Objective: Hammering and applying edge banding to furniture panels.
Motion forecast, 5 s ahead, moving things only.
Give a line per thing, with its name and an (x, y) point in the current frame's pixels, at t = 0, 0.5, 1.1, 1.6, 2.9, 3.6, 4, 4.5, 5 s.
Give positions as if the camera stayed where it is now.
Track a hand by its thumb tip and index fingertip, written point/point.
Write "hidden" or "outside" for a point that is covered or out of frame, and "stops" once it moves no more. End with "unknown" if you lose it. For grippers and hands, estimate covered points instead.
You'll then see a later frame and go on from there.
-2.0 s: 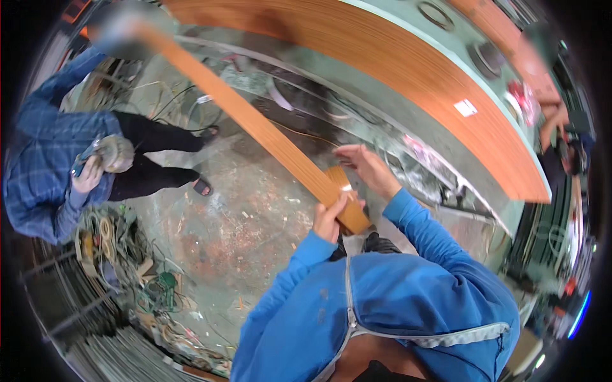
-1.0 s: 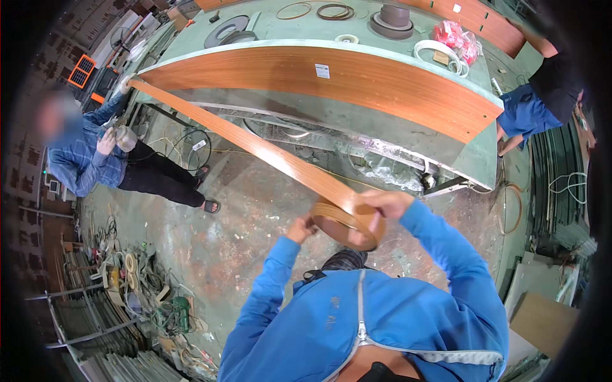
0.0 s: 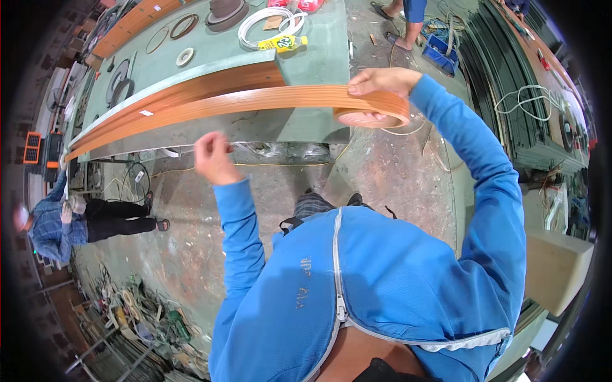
wood-grain edge banding roll: (373, 109) (374, 93) (342, 46) (305, 28) (293, 29) stops
long wood-grain edge banding strip: (210, 105) (207, 96) (226, 13) outside outside (177, 31) (183, 25) (190, 19) (179, 67)
left hand: (222, 137)/(218, 135) (292, 88)/(294, 83) (255, 15)/(245, 13) outside (276, 3)/(278, 6) (285, 4)/(272, 9) outside (266, 20)/(268, 23) (287, 24)/(287, 25)
right hand: (350, 95)/(349, 105) (349, 80)/(345, 91) (354, 19)/(348, 25) (308, 12)/(305, 13) (329, 12)/(330, 16) outside outside outside (161, 41)/(157, 44)

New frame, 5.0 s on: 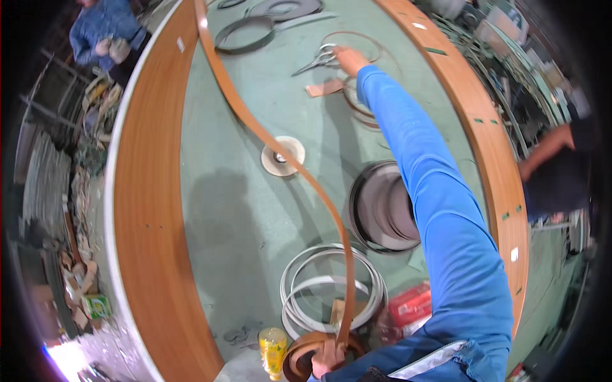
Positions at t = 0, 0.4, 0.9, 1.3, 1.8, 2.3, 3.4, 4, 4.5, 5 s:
long wood-grain edge banding strip: (268, 138) (294, 126) (248, 178) outside outside outside outside hidden hidden outside
metal scissors: (318, 60) (326, 53) (377, 56) (440, 315) (377, 380) outside (387, 381) (441, 252) hidden hidden
left hand: (340, 339)/(336, 340) (350, 332)/(346, 333) (362, 358)/(363, 354) outside outside outside outside unknown
right hand: (340, 55)/(333, 49) (339, 57)/(336, 50) (408, 77)/(411, 58) (446, 351)/(450, 338) outside outside outside (453, 261)/(461, 246) outside outside

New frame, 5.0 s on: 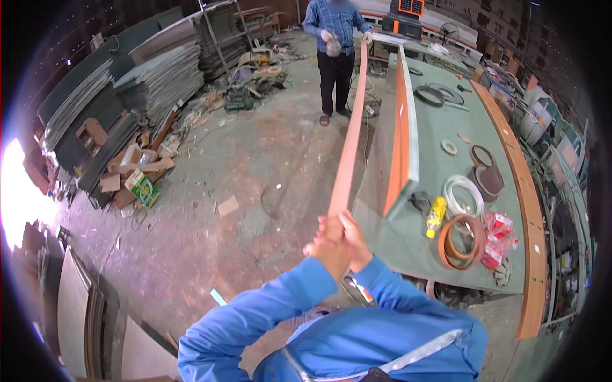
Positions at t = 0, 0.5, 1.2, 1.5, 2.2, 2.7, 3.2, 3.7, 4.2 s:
long wood-grain edge banding strip: (354, 129) (343, 118) (346, 119) (348, 121) (352, 122) (359, 123) (312, 124) (259, 116) (211, 119)
left hand: (330, 256)/(327, 244) (326, 153)/(334, 162) (354, 145)/(363, 149) (355, 147)/(364, 150) (365, 146)/(373, 149) (371, 150)/(380, 154) (328, 131)/(337, 134) (281, 127)/(290, 129) (241, 129)/(249, 131)
right hand: (342, 209)/(332, 212) (360, 218)/(348, 217) (339, 254)/(328, 248) (337, 268)/(331, 260) (306, 266)/(332, 270) (303, 271)/(324, 271) (266, 266)/(276, 254) (187, 221)/(192, 215) (152, 194)/(148, 184)

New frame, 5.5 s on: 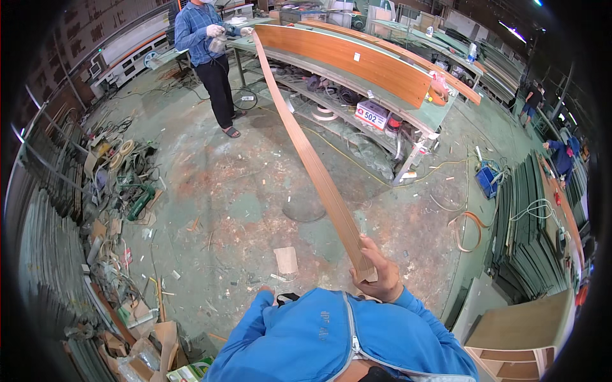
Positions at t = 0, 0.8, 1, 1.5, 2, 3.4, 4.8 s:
long wood-grain edge banding strip: (301, 143) (296, 153) (296, 156) (297, 160) (297, 158) (300, 161) (307, 132)
left hand: (276, 290)/(271, 290) (274, 302)/(267, 302) (282, 296)/(275, 294) (280, 299)/(272, 298) (281, 299)/(273, 299) (282, 300)/(274, 298) (278, 305)/(271, 303)
right hand: (352, 269)/(366, 249) (346, 282)/(363, 265) (344, 284)/(361, 268) (347, 286)/(363, 271) (349, 284)/(366, 268) (353, 281)/(370, 265) (376, 238)/(387, 221)

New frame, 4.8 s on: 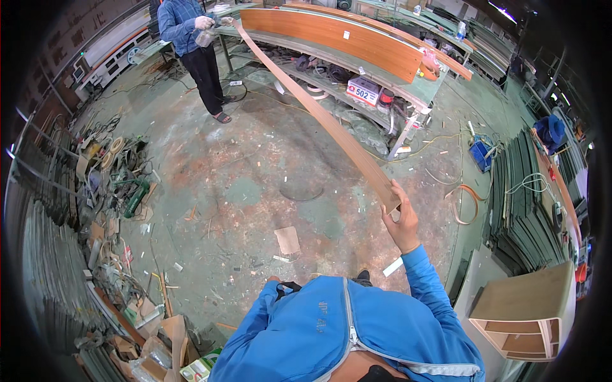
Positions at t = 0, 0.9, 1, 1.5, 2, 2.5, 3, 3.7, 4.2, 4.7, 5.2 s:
long wood-grain edge banding strip: (311, 103) (314, 99) (314, 100) (314, 101) (306, 96) (313, 96) (306, 96) (304, 93) (322, 70) (345, 53) (332, 43)
left hand: (284, 286)/(278, 285) (284, 289)/(278, 284) (284, 289)/(278, 285) (278, 291)/(274, 285) (285, 290)/(280, 287) (280, 289)/(277, 286) (282, 289)/(279, 286) (288, 261)/(287, 262) (320, 202)/(323, 206) (346, 162)/(351, 164) (345, 121)/(351, 122)
right hand: (384, 206)/(395, 187) (388, 195)/(399, 175) (388, 194)/(399, 175) (387, 190)/(398, 171) (383, 184)/(395, 166) (388, 180)/(399, 162) (385, 180)/(396, 162) (388, 174)/(399, 154) (395, 134)/(404, 116) (402, 104)/(411, 87) (388, 81)/(396, 66)

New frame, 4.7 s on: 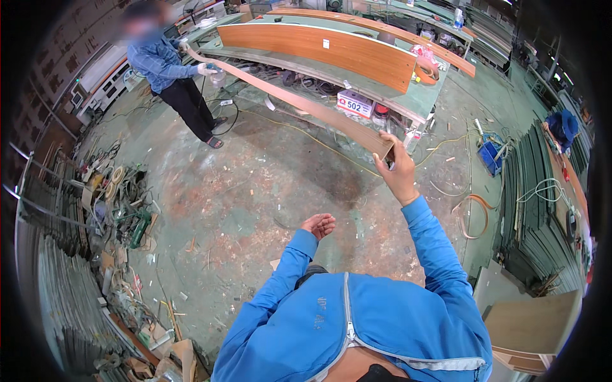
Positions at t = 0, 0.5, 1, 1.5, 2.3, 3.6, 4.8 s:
long wood-grain edge banding strip: (290, 97) (279, 81) (271, 66) (272, 60) (278, 58) (280, 62) (282, 62)
left hand: (321, 215)/(328, 215) (317, 166)/(326, 165) (304, 160)/(312, 160) (303, 184)/(306, 185) (293, 244)/(287, 243) unknown
right hand: (376, 156)/(387, 134) (358, 124)/(366, 102) (345, 110)/(352, 90) (334, 105)/(339, 85) (345, 109)/(350, 89) (354, 113)/(360, 94) (357, 113)/(360, 93)

